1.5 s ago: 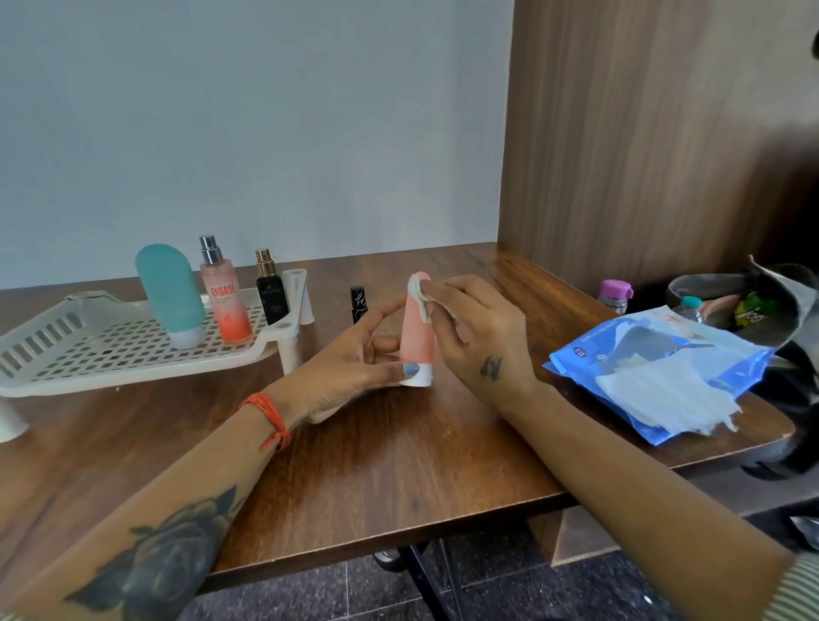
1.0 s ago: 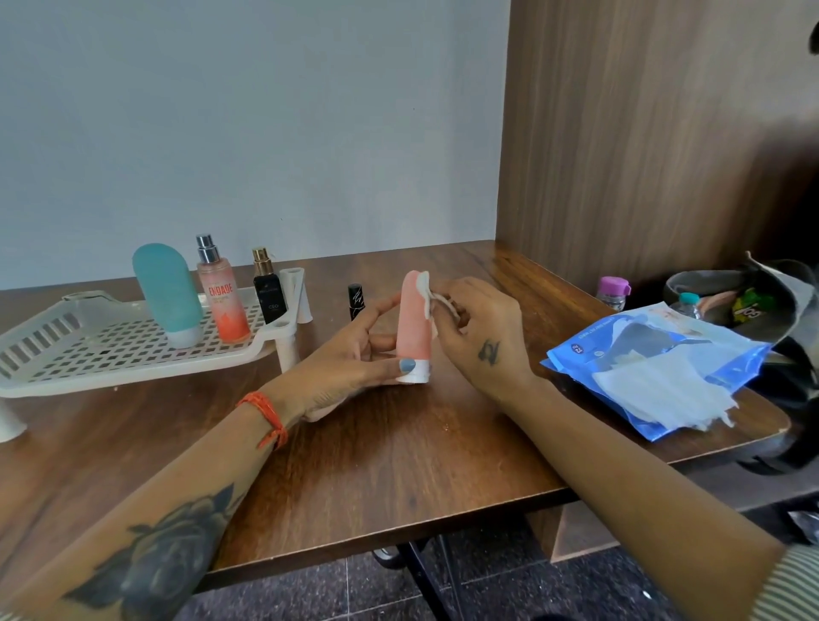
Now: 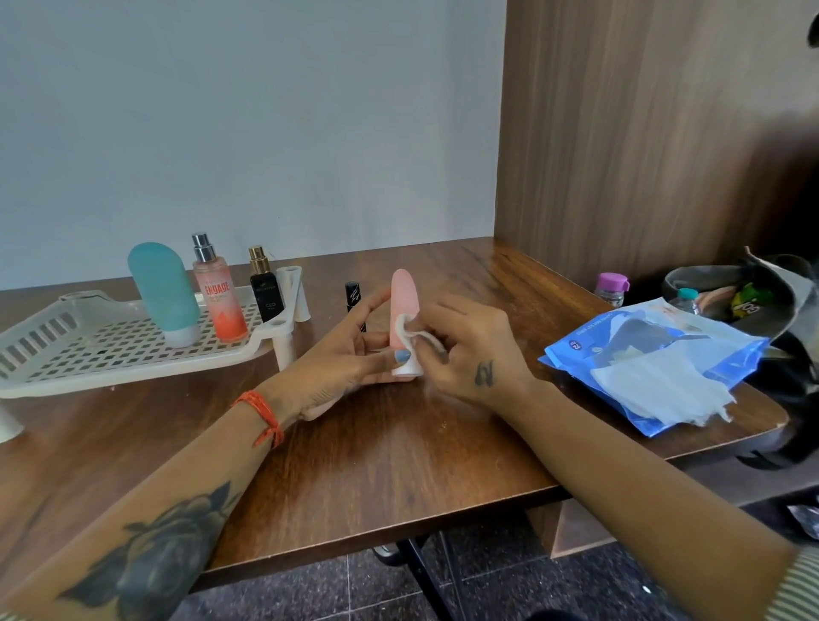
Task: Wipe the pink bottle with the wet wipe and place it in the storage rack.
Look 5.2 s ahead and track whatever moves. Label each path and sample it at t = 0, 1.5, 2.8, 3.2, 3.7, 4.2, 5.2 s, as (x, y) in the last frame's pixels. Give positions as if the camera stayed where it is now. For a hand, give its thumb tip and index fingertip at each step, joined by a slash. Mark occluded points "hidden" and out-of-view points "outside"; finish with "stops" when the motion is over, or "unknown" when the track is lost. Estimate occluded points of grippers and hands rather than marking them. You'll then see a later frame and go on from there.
crumpled white wet wipe: (409, 333) (422, 328) (396, 335) (396, 332) (421, 308) (412, 321) (390, 330)
right hand: (415, 338)/(417, 331) (420, 324)/(429, 323) (403, 342)/(406, 333) (404, 336)/(402, 323) (426, 308)/(428, 298) (418, 322)/(417, 315) (407, 341)/(396, 330)

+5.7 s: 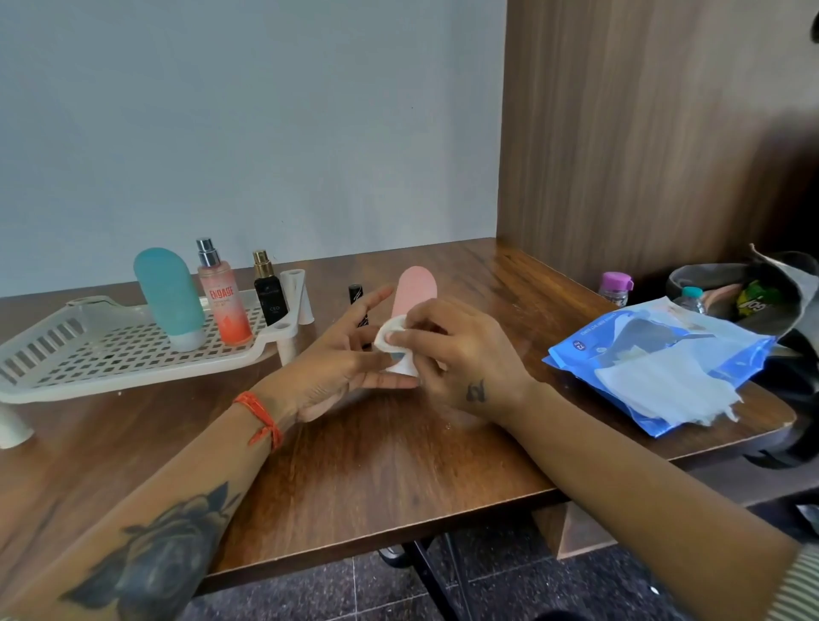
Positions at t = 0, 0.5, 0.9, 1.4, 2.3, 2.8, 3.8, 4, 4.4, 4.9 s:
pink squeeze bottle: (409, 315) (410, 316) (407, 312) (368, 279) (371, 276) (349, 271) (389, 306) (395, 312) (406, 325) (348, 287)
crumpled white wet wipe: (392, 337) (439, 298) (436, 298) (399, 310) (403, 344) (419, 312) (441, 358) (458, 359) stops
left hand: (403, 365)/(406, 290) (403, 355)/(406, 282) (402, 352)/(403, 281) (391, 326)/(377, 270) (402, 334)/(374, 251) (393, 323)/(347, 236) (406, 360)/(398, 293) (413, 371)/(407, 300) (409, 378)/(419, 304) (357, 339)/(344, 263)
right hand: (412, 347)/(395, 330) (441, 306)/(440, 290) (436, 309)/(434, 304) (412, 316)/(404, 306) (406, 359)/(376, 327) (419, 329)/(407, 319) (437, 348)/(441, 338) (433, 274)/(428, 230) (405, 295)/(386, 261) (350, 258)/(329, 231)

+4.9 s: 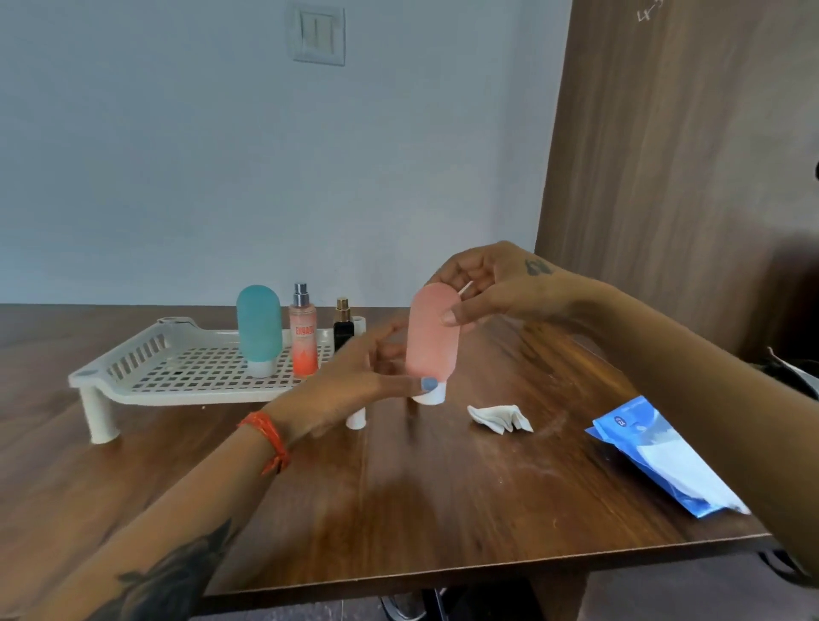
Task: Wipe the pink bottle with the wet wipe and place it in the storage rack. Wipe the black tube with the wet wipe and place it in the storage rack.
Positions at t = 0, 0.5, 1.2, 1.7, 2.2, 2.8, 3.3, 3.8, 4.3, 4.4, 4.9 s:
pink squeeze bottle: (433, 342) (232, 258) (197, 317) (205, 329) stops
crumpled white wet wipe: (500, 417) (500, 417) (500, 417) (500, 417) (500, 417) (500, 417) (484, 417) (477, 378) (438, 371) (440, 371) (450, 376)
slim black tube: (414, 364) (414, 364) (414, 364) (414, 364) (414, 364) (414, 364) (414, 364) (414, 364) (425, 370) (429, 373) (439, 377)
left hand: (436, 388)/(430, 321) (181, 255)/(207, 238) (141, 260)/(157, 254) (156, 269)/(170, 266) (153, 257)/(150, 239) (368, 218)/(344, 174) (477, 329)/(445, 275) (447, 337)/(419, 297) (419, 355)/(438, 333) (425, 355)/(439, 332) (441, 352)/(441, 339)
right hand: (440, 318)/(425, 294) (244, 243)/(240, 217) (198, 297)/(184, 277) (199, 311)/(195, 290) (190, 281)/(192, 251) (357, 232)/(367, 182) (477, 404)/(479, 379) (487, 374)/(476, 364) (445, 360)/(437, 347) (448, 360)/(439, 349) (454, 364)/(449, 364)

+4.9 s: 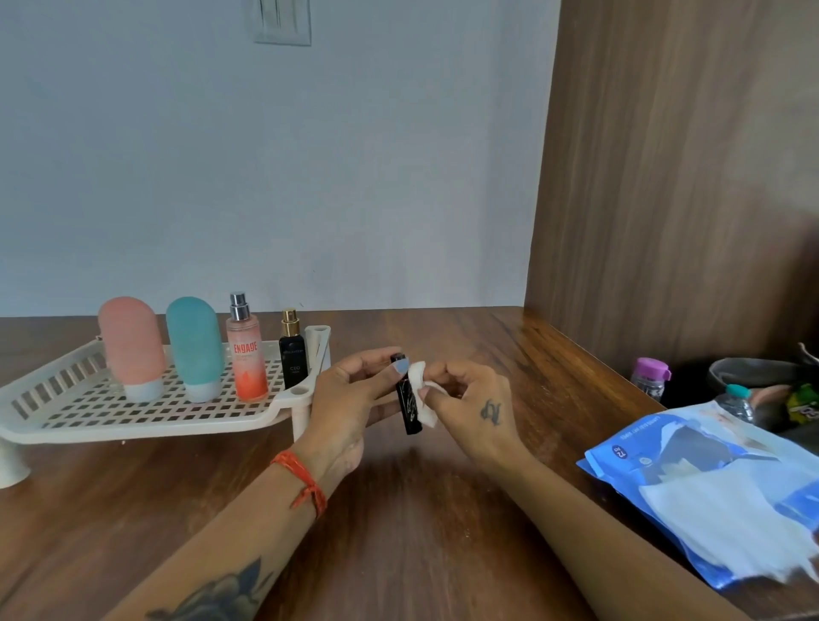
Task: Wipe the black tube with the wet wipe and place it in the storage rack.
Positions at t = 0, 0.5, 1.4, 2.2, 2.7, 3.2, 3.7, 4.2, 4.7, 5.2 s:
crumpled white wet wipe: (424, 392) (424, 402) (414, 400) (417, 427) (421, 371) (415, 376) (426, 377) (427, 369) (423, 382) (425, 378)
left hand: (404, 368)/(405, 352) (410, 367)/(417, 351) (404, 368)/(413, 351) (401, 368)/(413, 352) (407, 366)/(419, 351) (408, 369)/(422, 355) (416, 377)/(423, 353) (422, 382)/(419, 357) (424, 403)/(420, 357) (421, 400)/(421, 356)
right hand: (422, 381)/(415, 382) (421, 381)/(416, 394) (421, 402)/(404, 392) (420, 415)/(403, 405) (431, 379)/(420, 366) (425, 375)/(415, 368) (435, 374)/(423, 372) (436, 361)/(426, 355) (437, 374)/(423, 373) (440, 372)/(423, 374)

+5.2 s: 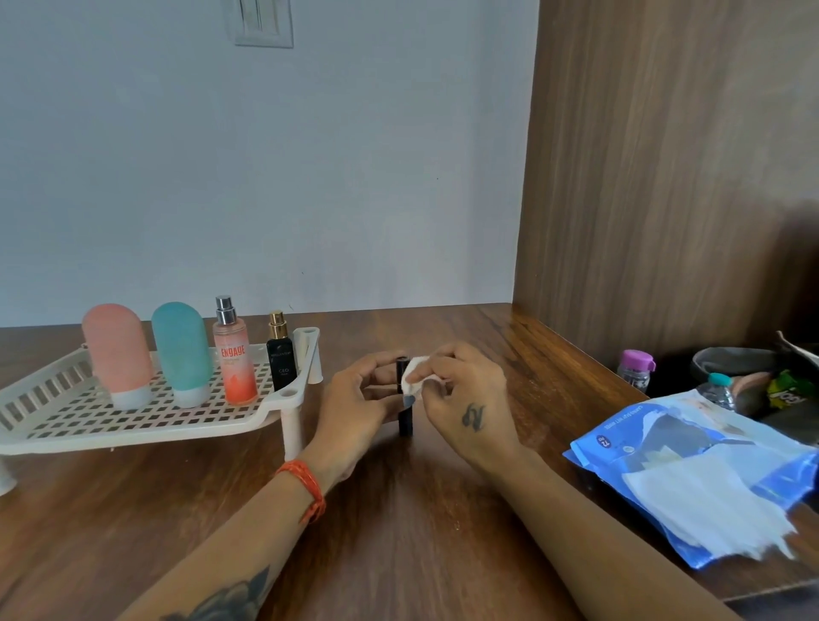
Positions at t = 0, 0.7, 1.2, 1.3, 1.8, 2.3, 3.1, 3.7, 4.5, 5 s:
crumpled white wet wipe: (415, 376) (412, 390) (408, 400) (408, 409) (412, 426) (414, 429) (407, 372) (414, 392) (412, 367) (428, 412)
slim black tube: (404, 397) (406, 398) (403, 396) (402, 395) (399, 391) (401, 393) (413, 400) (411, 397) (413, 398) (403, 378)
left hand: (411, 398)/(410, 354) (415, 401)/(413, 356) (401, 382)/(403, 353) (398, 387)/(398, 354) (397, 384)/(397, 353) (403, 387)/(403, 351) (414, 390)/(414, 345) (415, 397)/(409, 343) (416, 392)/(416, 352) (400, 380)/(399, 338)
right hand: (428, 369)/(411, 372) (429, 384)/(410, 383) (420, 397)/(399, 393) (419, 405)/(398, 402) (415, 420)/(397, 415) (416, 424)/(401, 423) (421, 376)/(408, 367) (425, 392)/(411, 390) (425, 369)/(408, 358) (437, 402)/(429, 410)

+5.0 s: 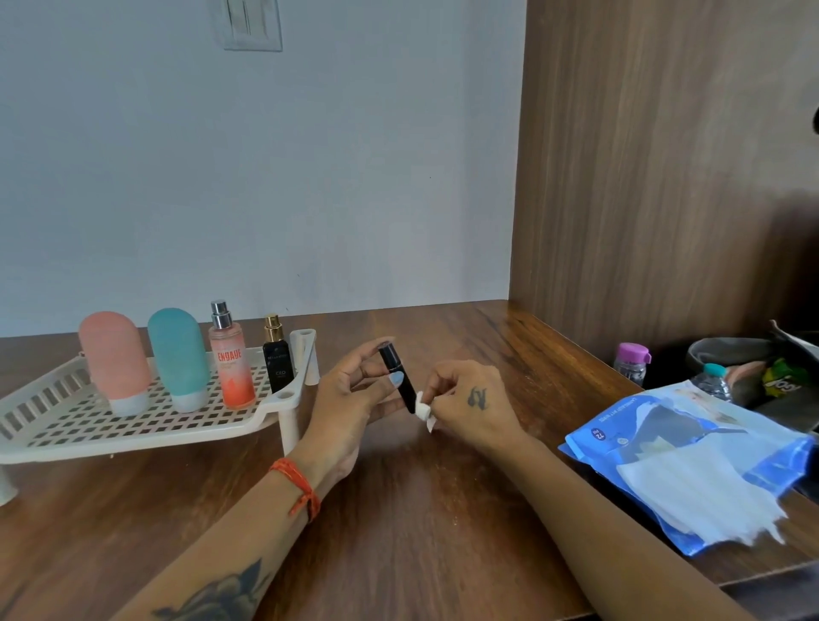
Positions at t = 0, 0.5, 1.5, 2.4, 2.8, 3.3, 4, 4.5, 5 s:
crumpled white wet wipe: (425, 411) (425, 386) (425, 397) (415, 365) (429, 363) (447, 412) (447, 412) (447, 412) hidden
slim black tube: (399, 378) (394, 360) (391, 366) (415, 400) (415, 402) (412, 401) (408, 382) (274, 328) (49, 314)
left hand: (396, 381)/(394, 339) (393, 365)/(387, 323) (389, 368)/(383, 327) (419, 396)/(416, 333) (422, 396)/(419, 338) (416, 393)/(414, 332) (396, 362)/(388, 315) (222, 306)/(226, 269) outside
right hand: (434, 401)/(425, 409) (428, 399)/(428, 388) (426, 390)/(417, 391) (437, 355)/(417, 357) (444, 351)/(428, 363) (438, 357)/(436, 351) (407, 356)/(393, 342) (272, 290)/(262, 269) (45, 275)/(39, 255)

